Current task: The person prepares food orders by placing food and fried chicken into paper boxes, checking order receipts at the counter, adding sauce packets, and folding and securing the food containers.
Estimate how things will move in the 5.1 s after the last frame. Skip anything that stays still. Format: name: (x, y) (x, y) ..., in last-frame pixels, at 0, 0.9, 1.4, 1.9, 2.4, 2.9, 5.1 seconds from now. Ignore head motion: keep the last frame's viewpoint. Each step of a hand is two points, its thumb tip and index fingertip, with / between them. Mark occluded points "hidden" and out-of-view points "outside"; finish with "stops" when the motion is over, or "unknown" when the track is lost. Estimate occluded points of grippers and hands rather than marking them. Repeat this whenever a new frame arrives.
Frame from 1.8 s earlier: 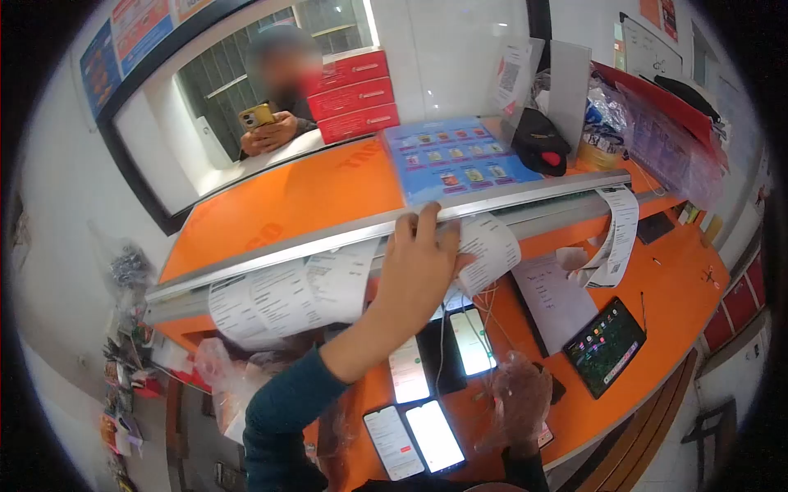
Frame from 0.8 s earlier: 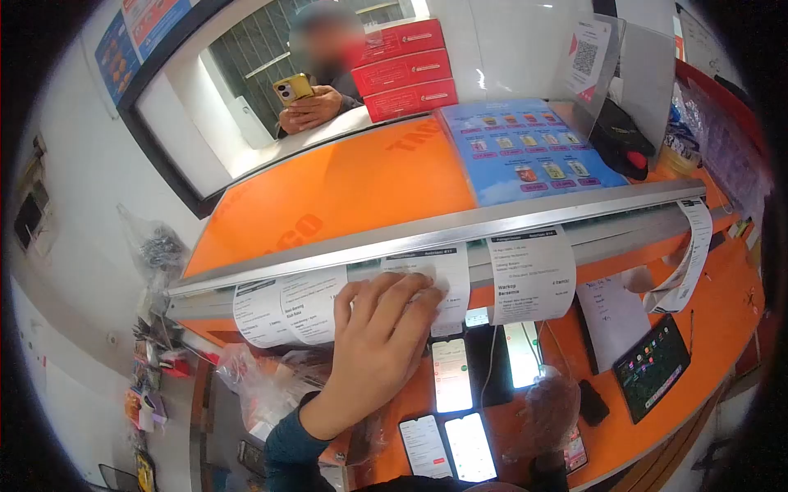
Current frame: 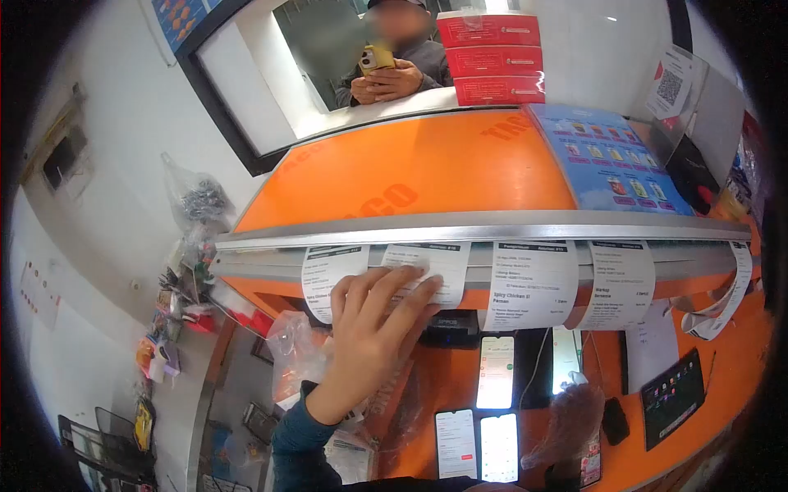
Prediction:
printed order receipt: (427, 273) (429, 279) (429, 279) (428, 279) (428, 287) (427, 294) (381, 139)
left hand: (423, 310)/(431, 280) (474, 377)/(459, 338) (510, 358)/(489, 297) (409, 304)/(415, 264) (397, 317)/(385, 283) (404, 341)/(379, 290) (371, 146)/(361, 130)
right hand: (565, 396)/(569, 397) (571, 401)/(578, 395) (575, 402)/(583, 396) (565, 402)/(574, 394) (562, 398)/(565, 398) (565, 405)/(569, 403) (546, 433)/(563, 432)

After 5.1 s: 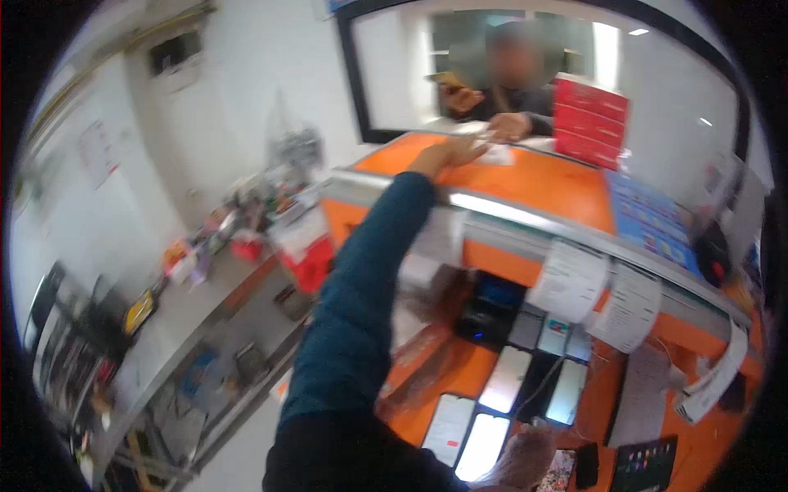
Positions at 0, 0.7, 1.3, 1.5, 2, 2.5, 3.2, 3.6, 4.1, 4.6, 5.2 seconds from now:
left hand: (486, 152)/(480, 139) (116, 435)/(95, 427) (144, 476)/(142, 470) (122, 485)/(119, 482) unknown
right hand: (539, 429)/(554, 433) (214, 433)/(226, 417) (111, 404)/(107, 406) (93, 423)/(95, 426) (79, 435)/(83, 434) unknown

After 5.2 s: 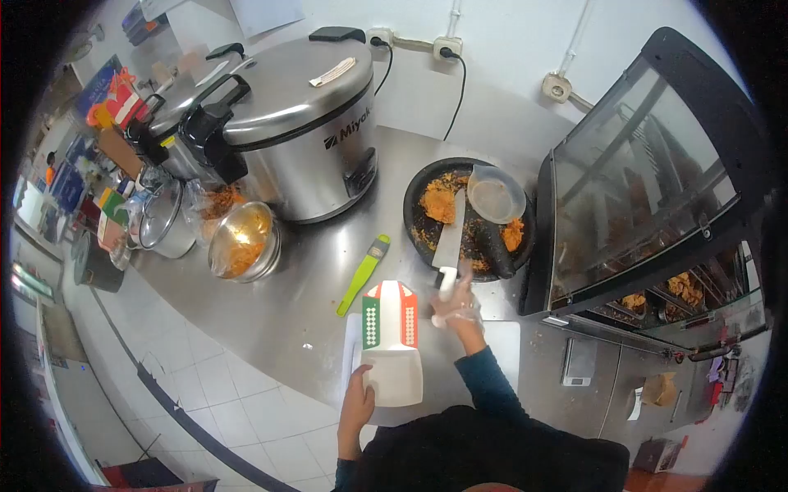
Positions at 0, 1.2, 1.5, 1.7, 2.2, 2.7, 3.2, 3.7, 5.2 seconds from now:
white, orange and green clamshell box: (392, 344) (315, 338) (326, 334) (325, 337) (339, 325) (343, 324) (339, 329) (349, 328) (577, 379)
piece of fried chicken: (438, 203) (438, 203) (438, 203) (438, 203) (438, 203) (438, 203) (438, 203) (438, 203) (571, 398)
white-handled kitchen knife: (451, 242) (340, 247) stops
black stone pestle: (491, 248) (488, 242) (462, 192) (447, 203) (455, 190) (456, 187) (437, 192) (467, 243) hidden
left hand: (368, 389)/(368, 367) (317, 391)/(306, 371) (325, 388)/(316, 368) (324, 389)/(315, 371) (337, 380)/(329, 361) (340, 377)/(332, 358) (339, 382)/(330, 362) (346, 385)/(338, 365) (559, 433)/(560, 411)
right hand: (435, 290)/(467, 267) (489, 261)/(508, 232) (450, 221)/(477, 187) (442, 222)/(459, 191) (449, 207)/(464, 180) (453, 207)/(463, 182) (443, 217)/(441, 178) (472, 265)/(470, 224) (568, 410)/(578, 394)

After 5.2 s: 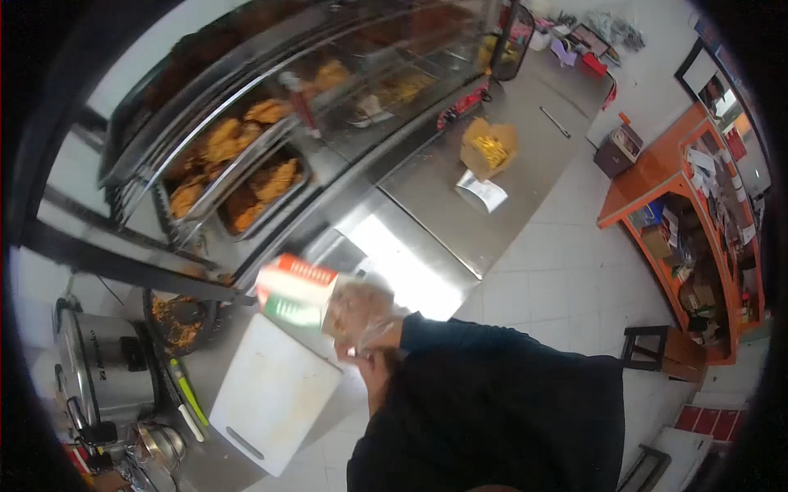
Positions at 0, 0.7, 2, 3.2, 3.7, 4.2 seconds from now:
small white order slip: (481, 191) (481, 191) (481, 191) (481, 191) (456, 169) (505, 130)
brown paper box of fried rice: (489, 148) (489, 148) (489, 148) (489, 148) (488, 148) (531, 122)
white, orange and green clamshell box: (323, 299) (399, 216) (399, 216) (454, 228) (599, 150) (573, 90)
piece of fried chicken: (356, 307) (417, 243) (417, 243) (474, 248) (601, 176) (580, 108)
sliding glass door of food warmer: (363, 74) (323, 85) (220, 138) (220, 138) (220, 138) hidden
left hand: (375, 351)/(342, 340) (313, 106)/(309, 85) (278, 344)/(240, 335) (413, 220)/(416, 220) (482, 156)/(466, 165) (525, 122)/(515, 129)
right hand: (349, 330)/(335, 311) (402, 269)/(397, 230) (270, 295)/(301, 245) (507, 263)/(529, 226) (608, 179)/(626, 171) (584, 104)/(596, 100)

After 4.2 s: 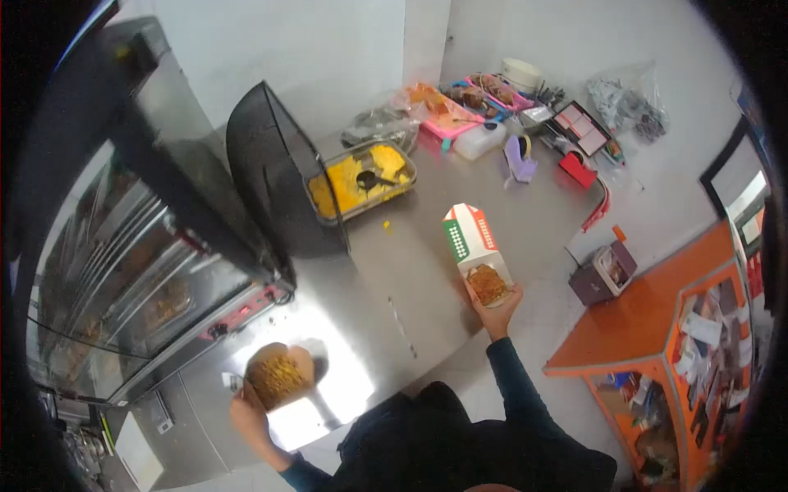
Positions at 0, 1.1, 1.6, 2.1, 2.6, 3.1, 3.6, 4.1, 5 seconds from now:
small white order slip: (234, 384) (419, 310) (456, 275) (470, 266) (475, 258) (472, 255) (476, 253) (480, 248) (483, 243)
brown paper box of fried rice: (280, 374) (436, 226) stops
white, orange and green clamshell box: (478, 256) (454, 195) stops
piece of fried chicken: (488, 284) (464, 217) stops
clear packet of red sauce: hidden (433, 107) (479, 154) (491, 197) (471, 210) stops
ballpoint pen: (401, 327) (401, 327) (401, 327) (401, 327) (401, 327) (402, 306) (458, 310) (483, 298) (493, 279)
left hand: (249, 385)/(245, 385) (431, 306)/(415, 317) (458, 287)/(438, 284) (467, 282)/(447, 272) (473, 277)/(455, 262) (407, 308)/(390, 300) (454, 295)/(453, 293) (476, 285)/(475, 285) (482, 282)/(479, 280)
right hand: (475, 297)/(508, 286) (436, 109)/(438, 106) (490, 141)/(488, 136) (504, 193)/(502, 187) (491, 204)/(487, 196) (487, 277)/(479, 267) (483, 283)/(474, 269) stops

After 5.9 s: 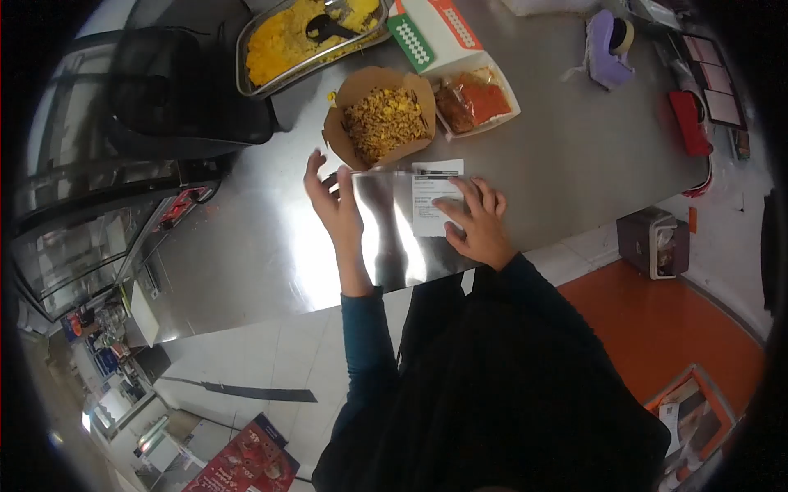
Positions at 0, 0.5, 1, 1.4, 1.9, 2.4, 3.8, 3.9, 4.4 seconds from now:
small white order slip: (437, 198) (417, 215) (422, 223) (464, 213) stops
brown paper box of fried rice: (380, 118) (397, 147) (407, 150) (406, 159) (402, 162) (405, 170) (418, 181) (419, 179) (423, 168)
ballpoint pen: (359, 175) (338, 201) (315, 230) stops
left hand: (343, 168)/(340, 160) (371, 191)/(360, 182) (314, 216)/(313, 206) (338, 157)/(360, 153) (394, 159)/(359, 143) (377, 182)/(375, 166) (402, 190)/(395, 193) (404, 189)/(395, 191) (400, 180)/(389, 186)
right hand: (452, 227)/(440, 206) (439, 227)/(422, 206) (452, 219)/(446, 197) (453, 175)/(456, 155) (419, 166)/(429, 118) (424, 167)/(417, 144) (401, 172)/(400, 164) (399, 171)/(400, 164) (399, 166)/(395, 160)

